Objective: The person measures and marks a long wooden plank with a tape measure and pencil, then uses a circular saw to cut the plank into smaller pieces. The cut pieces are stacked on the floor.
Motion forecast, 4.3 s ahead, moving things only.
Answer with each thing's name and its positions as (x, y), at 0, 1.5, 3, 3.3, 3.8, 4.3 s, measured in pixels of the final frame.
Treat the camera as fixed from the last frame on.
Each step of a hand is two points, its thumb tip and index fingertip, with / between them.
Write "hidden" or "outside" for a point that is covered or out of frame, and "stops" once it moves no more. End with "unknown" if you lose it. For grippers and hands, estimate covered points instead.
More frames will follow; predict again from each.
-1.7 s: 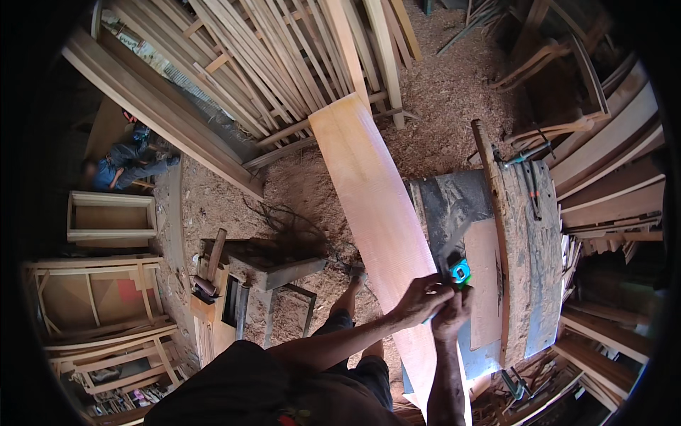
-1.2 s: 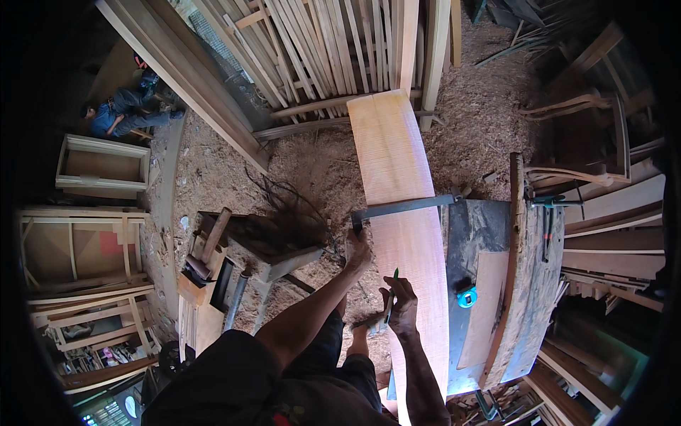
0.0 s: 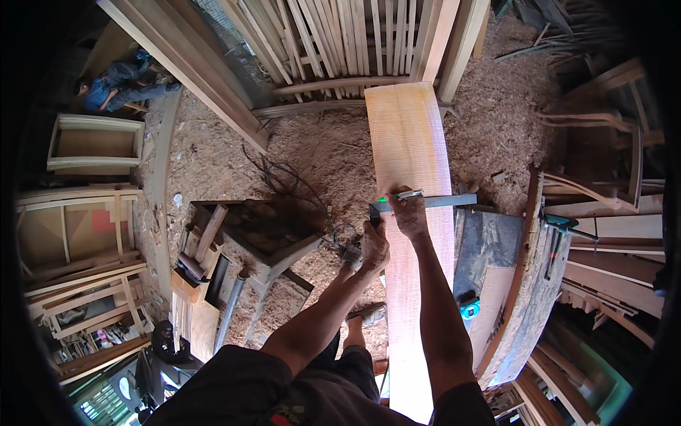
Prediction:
green and white pen: (400, 196) (420, 407) (412, 372) (409, 372) (352, 384) outside
metal try square: (417, 202) (420, 330) (412, 350) (412, 349) (412, 351) (405, 413)
left hand: (383, 220)/(374, 225) (374, 344)/(392, 343) (373, 346)/(382, 347) (371, 347)/(380, 348) (372, 352)/(381, 355) (375, 412)/(383, 413)
right hand: (386, 196)/(389, 198) (424, 399)/(421, 398) (414, 369)/(419, 366) (412, 368)/(414, 366) (354, 381)/(354, 377) outside

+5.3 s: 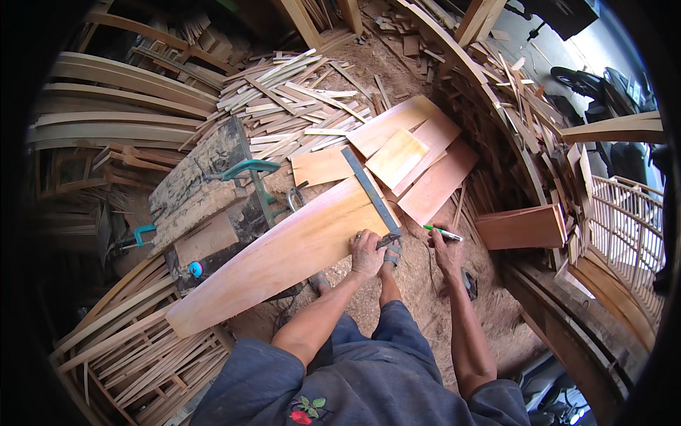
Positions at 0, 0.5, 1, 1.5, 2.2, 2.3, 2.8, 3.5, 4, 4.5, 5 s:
long pale wooden plank: (293, 250) (293, 250) (293, 250) (293, 250) (293, 250) (293, 250) (293, 250) (293, 250) (318, 254) (269, 243) (212, 250)
blue tape measure: (195, 269) (195, 269) (195, 269) (195, 269) (195, 269) (195, 269) (198, 264) (175, 213) (184, 200) stops
green and white pen: (443, 232) (391, 167) (378, 173) (381, 181) (381, 264) (349, 260) (252, 234) (219, 178) stops
metal try square: (375, 198) (374, 197) (374, 195) (373, 196) (322, 231) (274, 249) (190, 257) (159, 200) (178, 180) hidden hidden
left hand: (383, 248)/(380, 240) (385, 249)/(382, 243) (388, 250)/(384, 243) (386, 249)/(384, 242) (357, 272)/(347, 262) (321, 277)/(308, 265) (217, 262)/(206, 261) (190, 217)/(182, 218) (218, 222)/(203, 214) (305, 200)/(292, 202) (285, 201)/(276, 204)
right hand: (433, 229)/(432, 226) (380, 167)/(381, 163) (371, 174)/(371, 169) (373, 181)/(374, 176) (369, 254)/(367, 248) (345, 258)/(343, 252) (251, 232)/(251, 224) (251, 222)/(246, 212) (362, 242)/(372, 244) (396, 284)/(398, 286) (445, 292)/(449, 289)

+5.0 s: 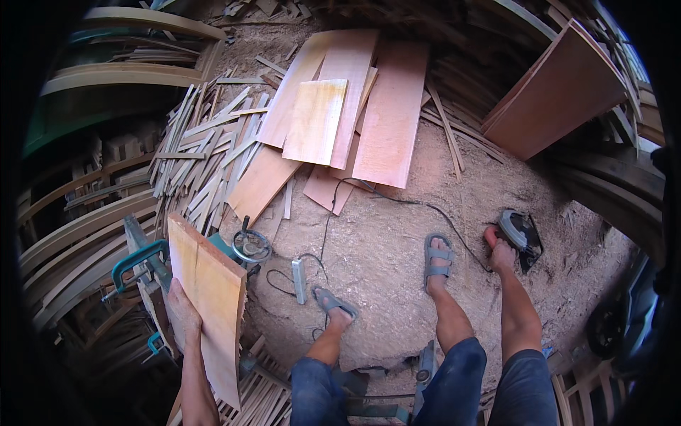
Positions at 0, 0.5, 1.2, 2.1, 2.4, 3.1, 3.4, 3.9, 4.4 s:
long pale wooden plank: (211, 330) (238, 293) (265, 292) (255, 292) (255, 292) (255, 293) (255, 294) stops
red and grey circular saw: (514, 237) (537, 330) outside (204, 392) (209, 388) (211, 385) (210, 383) (207, 375) (187, 365)
left hand: (173, 281)/(183, 281) (190, 262)/(194, 265) (204, 263)/(208, 270) (199, 268)/(198, 269) (196, 268)/(199, 272) (197, 269)/(198, 271) (197, 268)/(199, 271) stops
right hand: (495, 253)/(497, 246) (513, 347)/(521, 339) outside/(302, 414) (208, 405)/(245, 382) (213, 404)/(248, 382) (218, 405)/(252, 383) (220, 403)/(254, 385) (216, 398)/(251, 380) (194, 387)/(231, 369)

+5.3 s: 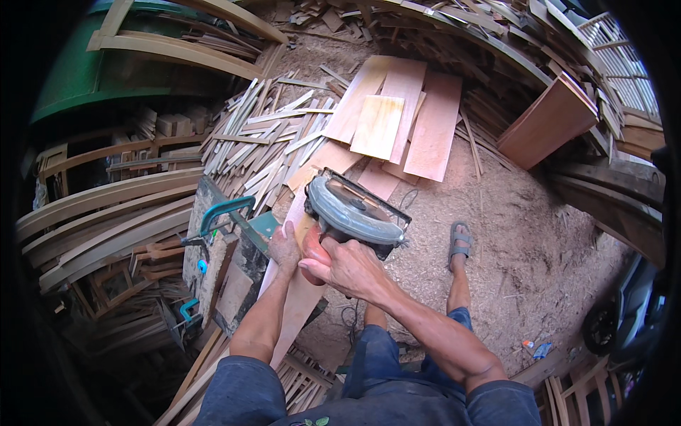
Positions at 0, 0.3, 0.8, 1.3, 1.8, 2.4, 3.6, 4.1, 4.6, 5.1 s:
long pale wooden plank: (298, 282) (298, 282) (297, 284) (300, 282) (303, 278) (320, 216) (320, 215) (330, 201) stops
red and grey circular saw: (348, 219) (342, 211) (327, 200) (314, 189) (316, 192) (468, 273) (334, 298) (341, 285) stops
left hand: (289, 221)/(284, 231) (294, 221)/(284, 227) (291, 230)/(293, 227) (297, 231)/(288, 222) (299, 223)/(288, 216) (288, 190)/(288, 195) (282, 263)/(261, 261) (279, 263)/(260, 260) unknown
right hand: (306, 263)/(335, 258) (299, 252)/(327, 248) (280, 239)/(310, 235) (264, 218)/(295, 218) (274, 225)/(302, 225) (479, 302)/(473, 294) (314, 332)/(330, 318) (306, 329)/(332, 315) stops

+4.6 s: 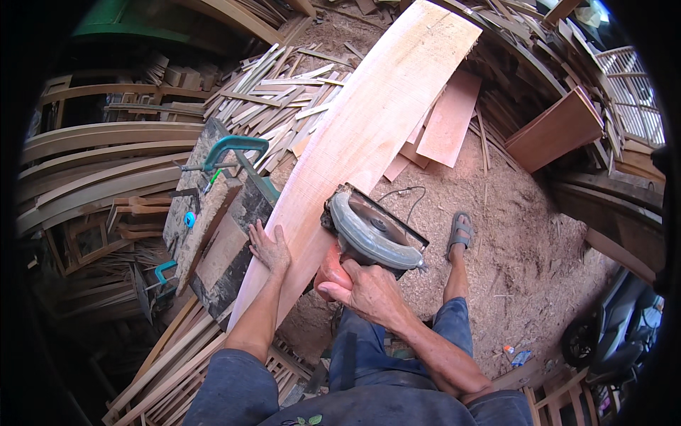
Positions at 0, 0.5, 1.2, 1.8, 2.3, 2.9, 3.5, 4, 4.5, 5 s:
long pale wooden plank: (345, 166) (345, 165) hidden hidden (348, 164) (347, 167) (281, 276) (273, 282) (285, 254) (300, 243)
red and grey circular saw: (367, 239) (365, 237) (358, 229) (350, 223) (339, 214) (326, 204) (314, 194) (297, 184) (327, 207) (496, 304)
right hand: (323, 288)/(351, 275) (323, 287)/(351, 277) (317, 280)/(343, 270) (309, 272)/(335, 265) (297, 261)/(327, 258) (281, 248)/(312, 246) (266, 235)/(297, 236) (251, 219)/(281, 218) (300, 249)/(324, 240) (495, 316)/(487, 321)

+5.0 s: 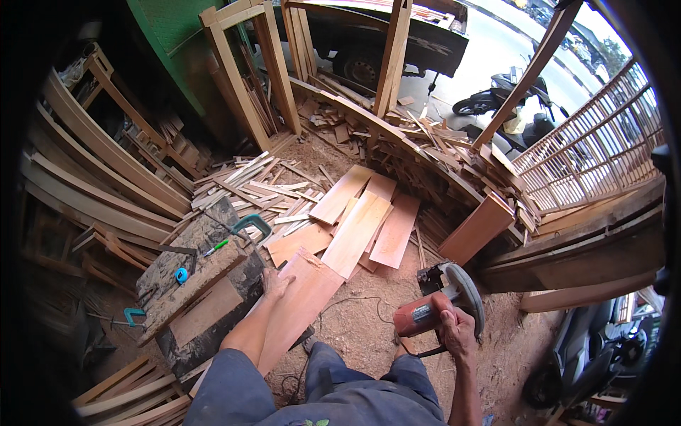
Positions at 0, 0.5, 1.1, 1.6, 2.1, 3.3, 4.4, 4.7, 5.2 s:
long pale wooden plank: (282, 314) (304, 286) (297, 305) (320, 281) (349, 256) hidden (344, 250) hidden hidden
red and grey circular saw: (442, 307) (429, 314) (410, 307) (400, 316) (362, 324) (348, 309) (347, 307) (345, 305) (342, 301)
left hand: (295, 279)/(279, 275) (301, 271)/(281, 258) (231, 357)/(202, 360) (251, 326)/(226, 332) (263, 308)/(243, 312) unknown
right hand: (443, 309)/(440, 323) (443, 316)/(438, 329) (423, 308)/(421, 320) (409, 319)/(409, 329) (360, 336)/(363, 332) (320, 332)/(332, 332) (322, 332)/(333, 333) (320, 331)/(332, 331) (317, 325)/(328, 328)

